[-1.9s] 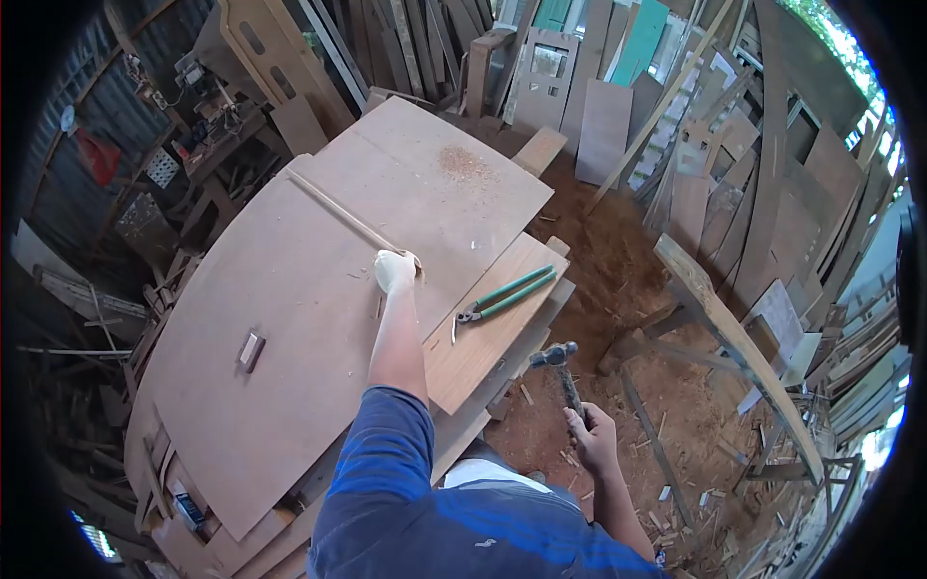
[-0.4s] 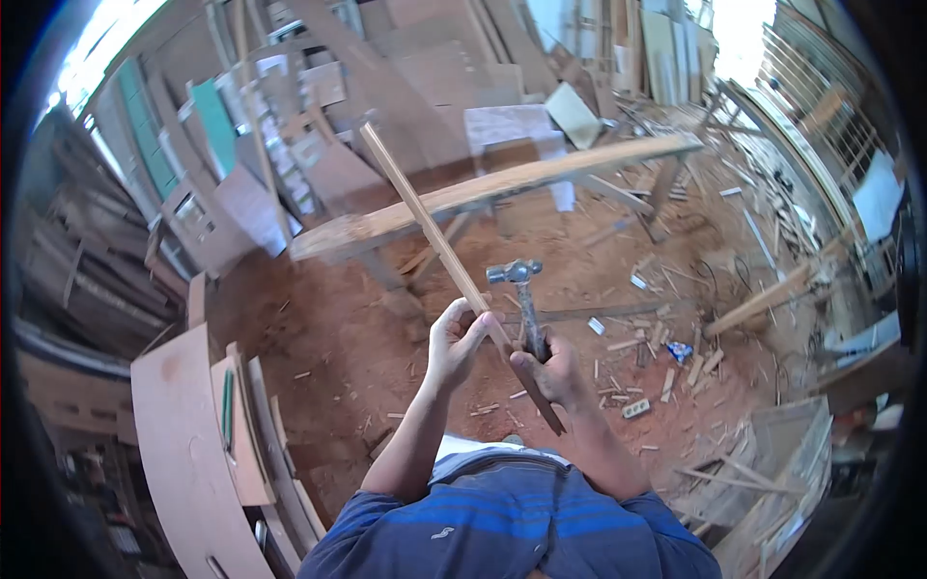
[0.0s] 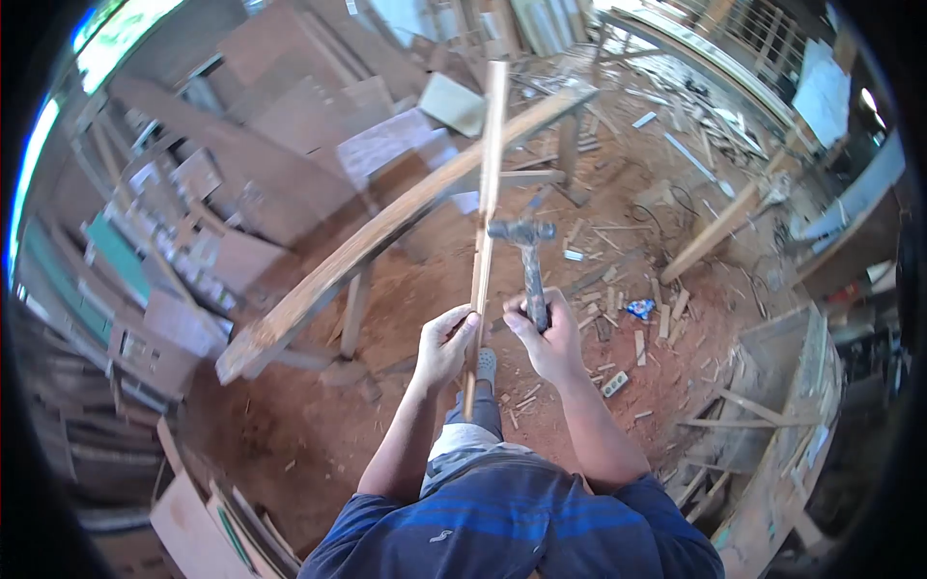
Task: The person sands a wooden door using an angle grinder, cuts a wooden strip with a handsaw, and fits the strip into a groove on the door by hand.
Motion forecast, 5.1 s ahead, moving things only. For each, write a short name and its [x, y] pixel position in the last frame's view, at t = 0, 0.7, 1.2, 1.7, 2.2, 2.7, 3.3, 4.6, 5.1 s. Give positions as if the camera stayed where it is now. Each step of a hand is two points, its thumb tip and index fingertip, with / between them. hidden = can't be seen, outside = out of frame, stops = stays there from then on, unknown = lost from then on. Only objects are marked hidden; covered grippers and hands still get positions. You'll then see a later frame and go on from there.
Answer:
thin wooden strip: [484, 246] [606, 123] [626, 47] [674, 56] [683, 41] [684, 22] stops
ball-peen hammer: [532, 271] [622, 117] [666, 66] [704, 70] [709, 54] [704, 36] [703, 29] [694, 37] [694, 37]
left hand: [475, 315]/[485, 312] [583, 144]/[582, 146] [632, 62]/[631, 64] [674, 57]/[672, 57] [684, 42]/[683, 43] [688, 23]/[687, 20] [670, 20]/[670, 20] [677, 26]/[676, 25] [678, 26]/[677, 25]
right hand: [508, 318]/[526, 310] [598, 126]/[607, 130] [658, 69]/[661, 73] [699, 73]/[703, 73] [706, 56]/[708, 57] [704, 39]/[705, 40] [699, 30]/[701, 31] [692, 39]/[694, 40] [692, 38]/[694, 40]

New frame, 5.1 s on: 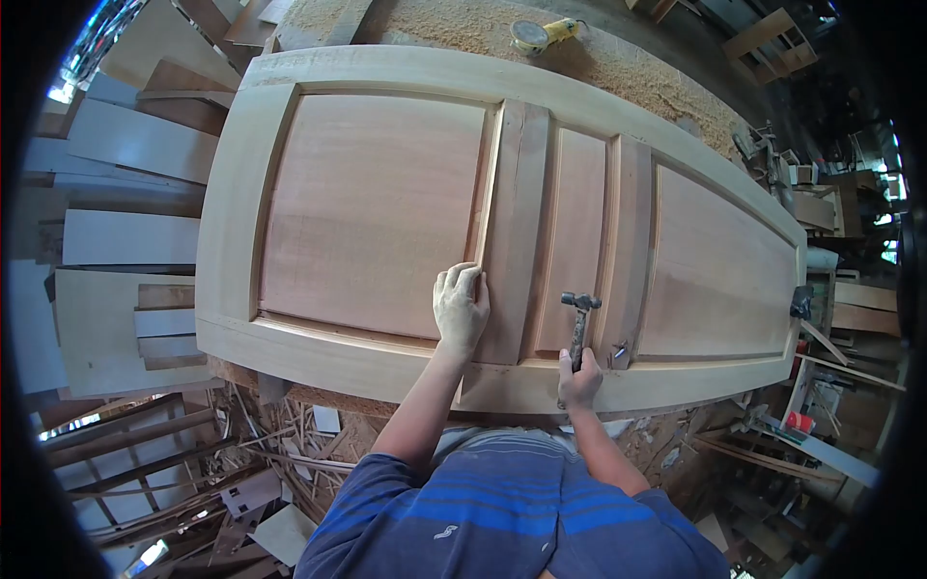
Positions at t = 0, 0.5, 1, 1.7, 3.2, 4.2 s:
thin wooden strip: [481, 253] [483, 259] [482, 269] [482, 274] [480, 262] [480, 263]
ball-peen hammer: [577, 340] [577, 339] [519, 323] [521, 324] [513, 323] [513, 323]
left hand: [481, 277]/[480, 270] [482, 289]/[474, 279] [476, 330]/[471, 323] [466, 349]/[463, 344] [490, 271]/[479, 249] [477, 276]/[471, 271]
right hand: [564, 351]/[574, 365] [564, 352]/[575, 365] [514, 343]/[529, 349] [503, 342]/[527, 344] [465, 376]/[477, 370] [460, 386]/[470, 378]

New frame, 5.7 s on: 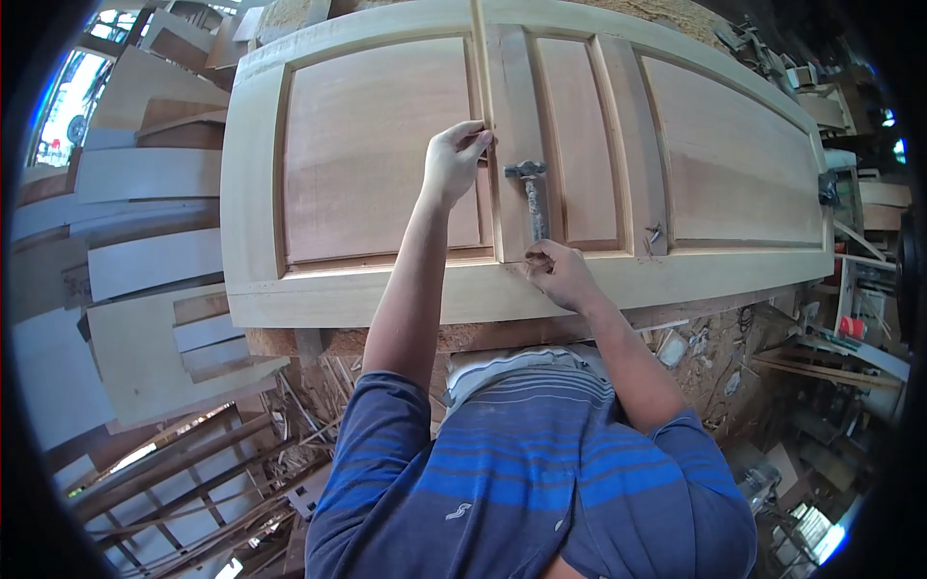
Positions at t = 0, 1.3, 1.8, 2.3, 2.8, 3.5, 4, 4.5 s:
left hand: [489, 131]/[490, 128] [482, 238]/[479, 235] [482, 240]/[487, 229] [486, 244]/[491, 229] [485, 237]/[490, 225] stops
right hand: [522, 267]/[529, 256] [471, 127]/[489, 127] [487, 130]/[497, 126] [488, 133]/[499, 132] [488, 133]/[496, 133] [494, 138]/[501, 141] [486, 140]/[496, 135] [487, 155]/[497, 145]

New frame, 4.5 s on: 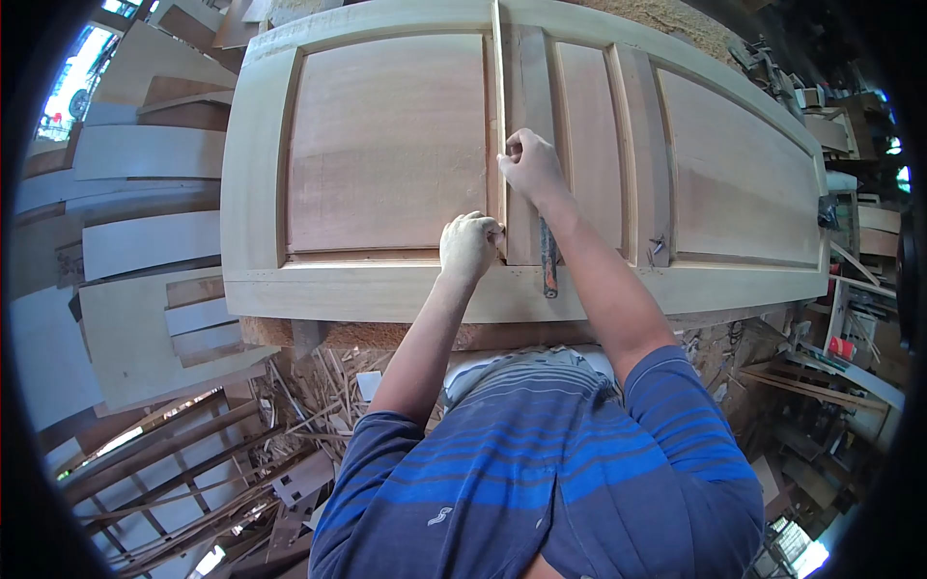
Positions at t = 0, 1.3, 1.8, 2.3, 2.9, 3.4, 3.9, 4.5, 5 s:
thin wooden strip: [501, 127] [508, 121] [537, 154] [647, 333] [721, 447] [745, 483] [770, 481] [786, 480] [793, 464]
left hand: [495, 234]/[498, 231] [508, 240]/[502, 235] [525, 254]/[524, 255] [671, 377]/[693, 368] [713, 444]/[713, 441] [740, 480]/[740, 477] [761, 483]/[760, 479] [780, 482]/[780, 478] [790, 469]/[790, 465]
right hand: [501, 156]/[511, 147] [537, 230]/[539, 197] [547, 280]/[552, 250] [666, 383]/[657, 374] [721, 481]/[719, 477] [734, 509]/[729, 506] [760, 510]/[756, 506] [777, 499]/[776, 495] [778, 493]/[776, 491]

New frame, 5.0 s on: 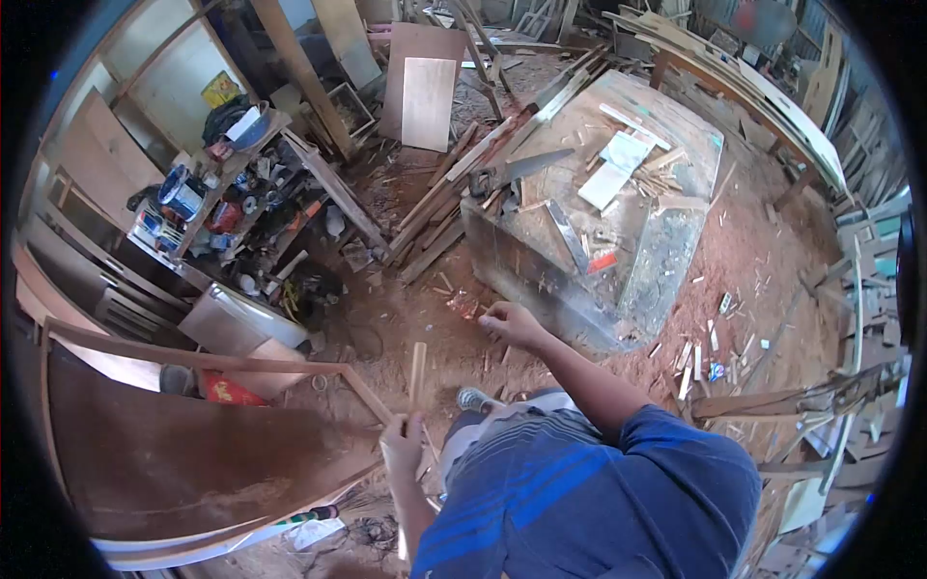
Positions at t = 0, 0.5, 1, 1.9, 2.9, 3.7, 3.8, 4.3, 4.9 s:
thin wooden strip: [410, 446] [364, 349] [401, 317] [441, 306] outside hidden hidden hidden hidden
dark handsaw: [521, 168] [521, 168] [517, 160] [504, 189] [468, 558] hidden hidden hidden hidden
left hand: [418, 418]/[416, 425] [370, 319]/[370, 332] [404, 298]/[405, 311] [459, 294]/[454, 302] outside unknown
right hand: [480, 320]/[484, 324] [471, 206]/[477, 206] [470, 177]/[477, 159] [506, 212]/[517, 173] [509, 555]/[458, 542] unknown

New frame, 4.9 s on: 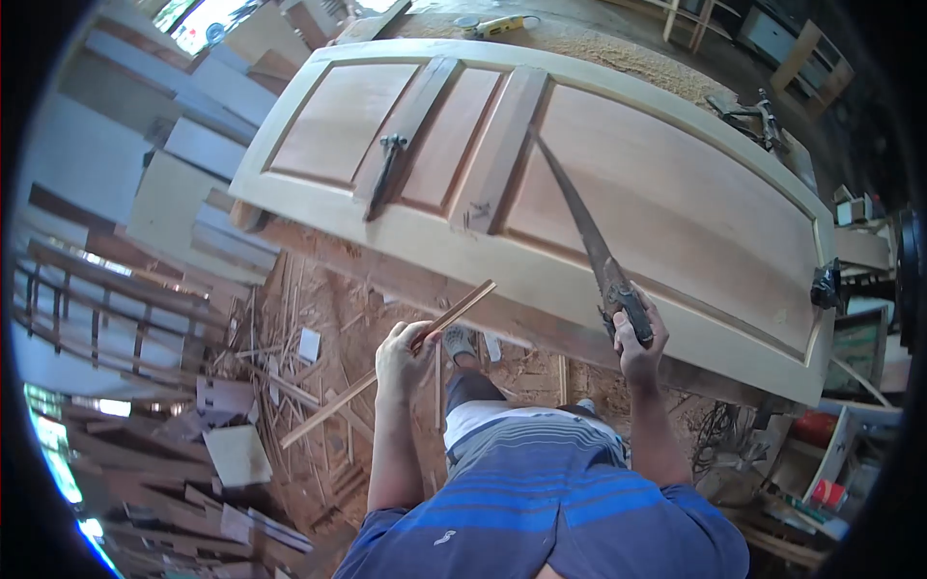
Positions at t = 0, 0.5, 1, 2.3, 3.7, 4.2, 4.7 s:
thin wooden strip: [388, 365] [335, 229] [356, 215] [327, 213] [407, 406] [378, 452] [304, 428]
dark handsaw: [598, 252] [561, 183] [565, 191] [529, 197] [509, 227] stops
left hand: [438, 334]/[428, 325] [382, 222]/[379, 216] [401, 219]/[401, 205] [369, 233]/[381, 216] [414, 402]/[420, 397] [409, 465]/[409, 460] [356, 446]/[357, 442]
right hand: [620, 314]/[630, 284] [516, 234]/[542, 213] [520, 241]/[548, 221] [471, 240]/[493, 216] [452, 431]/[460, 421] [428, 481]/[431, 477] [374, 457]/[377, 453]

